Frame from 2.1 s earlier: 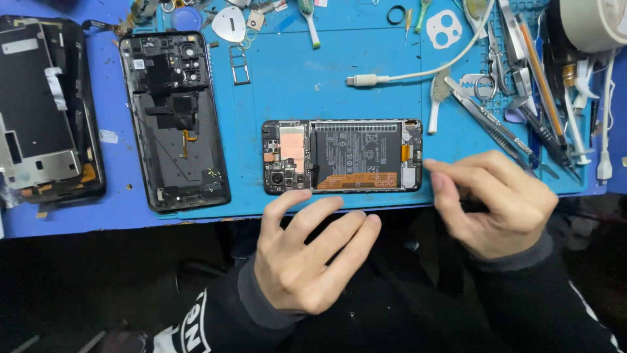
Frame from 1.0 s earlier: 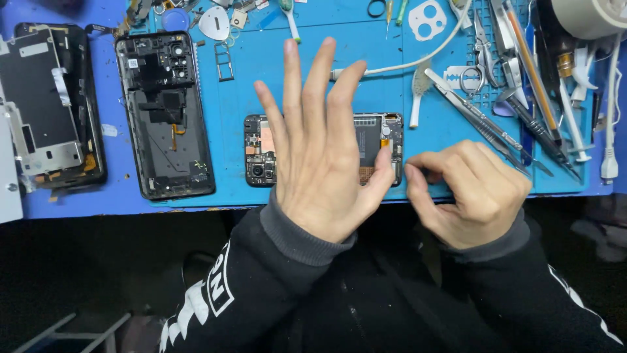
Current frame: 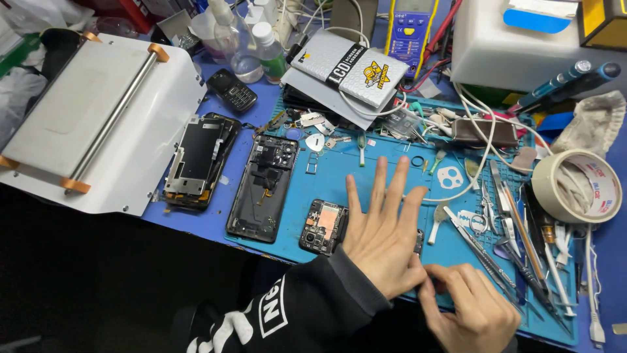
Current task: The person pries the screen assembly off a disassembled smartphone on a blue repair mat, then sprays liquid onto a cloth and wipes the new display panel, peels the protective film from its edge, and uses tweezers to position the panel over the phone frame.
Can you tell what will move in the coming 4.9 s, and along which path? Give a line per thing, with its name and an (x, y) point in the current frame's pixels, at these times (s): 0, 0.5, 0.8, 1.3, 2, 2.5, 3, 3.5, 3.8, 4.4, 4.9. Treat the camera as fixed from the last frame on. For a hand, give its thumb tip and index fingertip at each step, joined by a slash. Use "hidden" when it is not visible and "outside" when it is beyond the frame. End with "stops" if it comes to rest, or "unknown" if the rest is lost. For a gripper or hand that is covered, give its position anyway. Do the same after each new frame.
small charging port board: (420, 242) (420, 242) (420, 242) (420, 242) (420, 242) (420, 242) (418, 248) (418, 248) (419, 252) (456, 250) (285, 149)
left hand: (417, 261)/(417, 188) (437, 242)/(449, 202) (457, 241)/(462, 220) (367, 232)/(386, 212) (400, 260)/(411, 241) (393, 257)/(406, 240) (388, 260)/(401, 236) (390, 258)/(400, 236) (391, 258)/(400, 237) (385, 259)/(391, 241) (331, 327)/(337, 311)
right hand: (429, 275)/(431, 269) (426, 283)/(428, 278) (432, 283)/(441, 278) (447, 273)/(444, 268) (440, 268)/(439, 260) (420, 260)/(430, 257) (417, 257)/(432, 261) (419, 255)/(432, 262) (424, 256)/(434, 255) (446, 263)/(460, 259) (278, 156)/(285, 145)

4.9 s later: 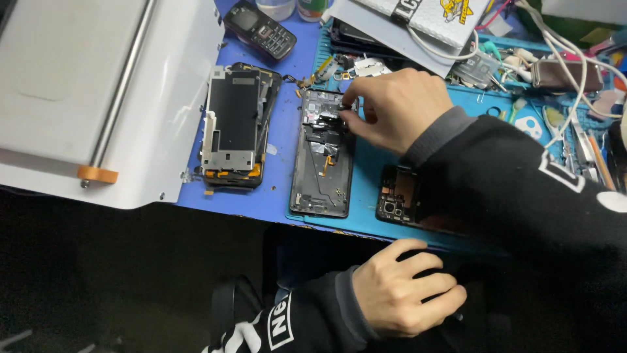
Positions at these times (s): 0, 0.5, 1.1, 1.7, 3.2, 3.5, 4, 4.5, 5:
phone frame with battery: (426, 201) (426, 201) (426, 201) (426, 201) (445, 202) (448, 204) (446, 202) (449, 200) (428, 191)
small charging port board: (338, 110) (326, 130) stops
left hand: (447, 310)/(455, 294) (433, 305)/(443, 294) (431, 251)/(442, 241) (404, 253)/(410, 244) (443, 236)/(453, 163) (444, 243)/(462, 165) (441, 240)/(455, 169) (445, 240)/(471, 162) (423, 236)/(455, 147)
right hand: (346, 119)/(352, 104) (503, 138)/(509, 113) (586, 257)/(589, 253) (475, 248)/(475, 180) (465, 230)/(493, 167) (467, 236)/(503, 173) (470, 235)/(498, 171) (488, 246)/(525, 170) (504, 225)/(544, 154)

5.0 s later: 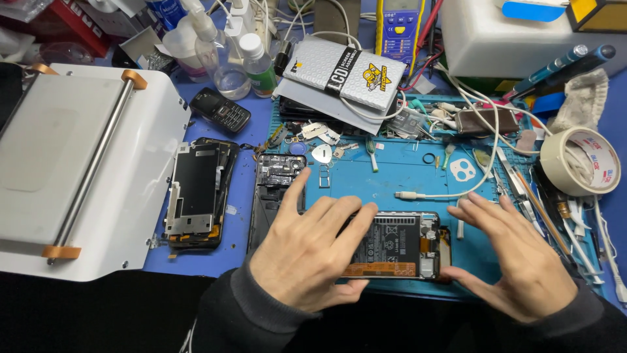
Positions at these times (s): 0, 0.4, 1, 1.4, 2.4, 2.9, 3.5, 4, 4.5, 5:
phone frame with battery: (364, 244) (370, 241) (432, 230) (450, 235) (409, 292) (415, 294) (411, 293) (411, 290) (412, 297) (416, 299)
motherboard with cameras and copper shield: hidden hidden (380, 211) (401, 207) (407, 239) (411, 239) (412, 240) (412, 238) (410, 247) (410, 248)
left hand: (359, 290)/(371, 206) (360, 284)/(376, 206) (380, 271)/(345, 179) (344, 288)/(319, 219) (367, 249)/(434, 263) (377, 250)/(436, 266) (374, 248)/(438, 268) (378, 244)/(436, 264) (424, 271)/(442, 264) (423, 275)/(440, 268)
right hand: (448, 273)/(464, 204) (441, 299)/(449, 205) (469, 242)/(470, 214) (492, 252)/(491, 225) (440, 244)/(432, 217) (436, 234)/(437, 216) (444, 277)/(434, 218) (444, 266)/(434, 213) (450, 279)/(433, 223) (453, 284)/(430, 210)

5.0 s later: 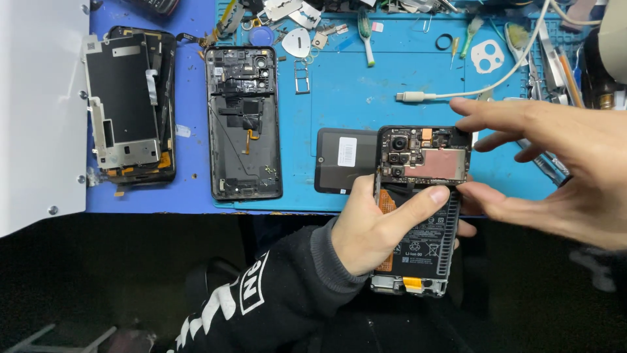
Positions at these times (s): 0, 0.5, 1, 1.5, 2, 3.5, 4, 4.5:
phone frame with battery: (419, 211) (413, 215) (360, 258) (340, 247) (344, 213) (454, 147) (504, 149) (546, 150)
motherboard with cameras and copper shield: (424, 156) (438, 157) (227, 26) (196, 57) (207, 107) stops
left hand: (440, 191)/(460, 178) (440, 206)/(461, 174) (372, 237)/(403, 225) (346, 222)/(380, 211) (353, 200)/(388, 183) (316, 202)/(305, 133) outside (391, 252)/(406, 199)
right hand: (474, 196)/(458, 98) (495, 184)/(479, 116) (320, 39)/outside (274, 69)/(260, 18) (482, 108)/(482, 64) (554, 176)/(533, 151) unknown

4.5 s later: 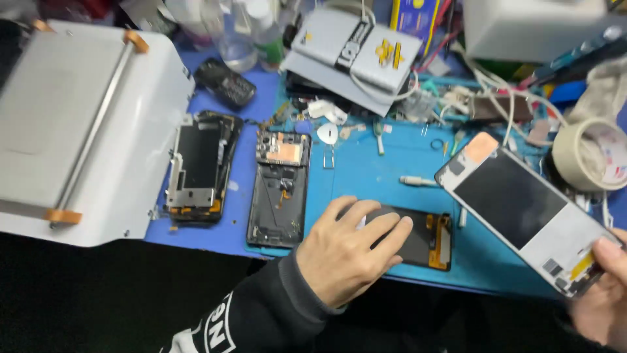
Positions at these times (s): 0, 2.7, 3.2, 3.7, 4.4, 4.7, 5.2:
phone frame with battery: (524, 214) hidden hidden (561, 271) (440, 239) (398, 238) (394, 240)
display panel with orange flex cable: (402, 235) (387, 222) (396, 210) (399, 181) (397, 178) (401, 181) (401, 181)
left hand: (397, 267)/(410, 221) (378, 255)/(407, 189) (378, 235)/(417, 173) (382, 206)/(424, 146) (380, 195)/(415, 143) (385, 148)/(402, 128) (300, 294)/(308, 283)

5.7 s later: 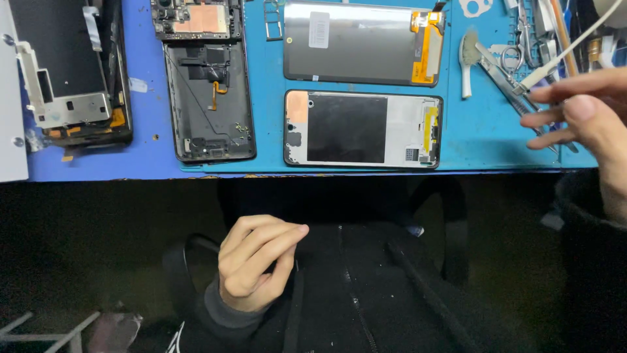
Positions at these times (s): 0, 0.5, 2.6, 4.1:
left hand: (292, 238)/(300, 223) (387, 167)/(412, 68) (390, 250)/(396, 162) (90, 194)/(107, 194)
right hand: (567, 100)/(555, 84) (543, 142)/(538, 132) unknown

